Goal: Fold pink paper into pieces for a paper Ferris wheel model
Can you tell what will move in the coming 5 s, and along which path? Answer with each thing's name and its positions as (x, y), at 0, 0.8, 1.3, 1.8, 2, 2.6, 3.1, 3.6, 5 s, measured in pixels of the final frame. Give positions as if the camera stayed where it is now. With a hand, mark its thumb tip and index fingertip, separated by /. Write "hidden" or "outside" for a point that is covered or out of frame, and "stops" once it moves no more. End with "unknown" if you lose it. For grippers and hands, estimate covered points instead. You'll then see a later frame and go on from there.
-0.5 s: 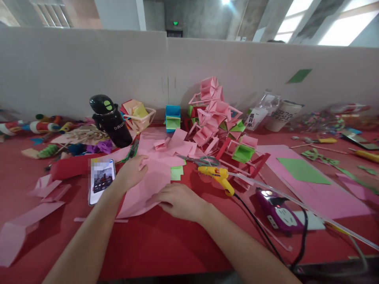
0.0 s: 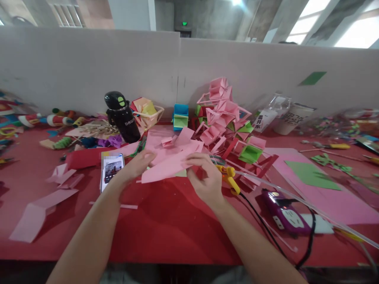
pink paper sheet: (170, 163) (175, 165) (168, 166) (174, 157) (176, 161) (175, 165) (176, 163) (180, 171) (179, 170)
left hand: (157, 153)/(155, 154) (171, 167)/(168, 153) (170, 154)/(174, 155) unknown
right hand: (190, 168)/(184, 166) (188, 160)/(186, 157) (175, 176)/(172, 158) (169, 185)/(173, 153) (177, 171)/(170, 160) (184, 162)/(183, 160) (187, 162)/(187, 159) (184, 160)/(185, 159) (186, 159)/(185, 162)

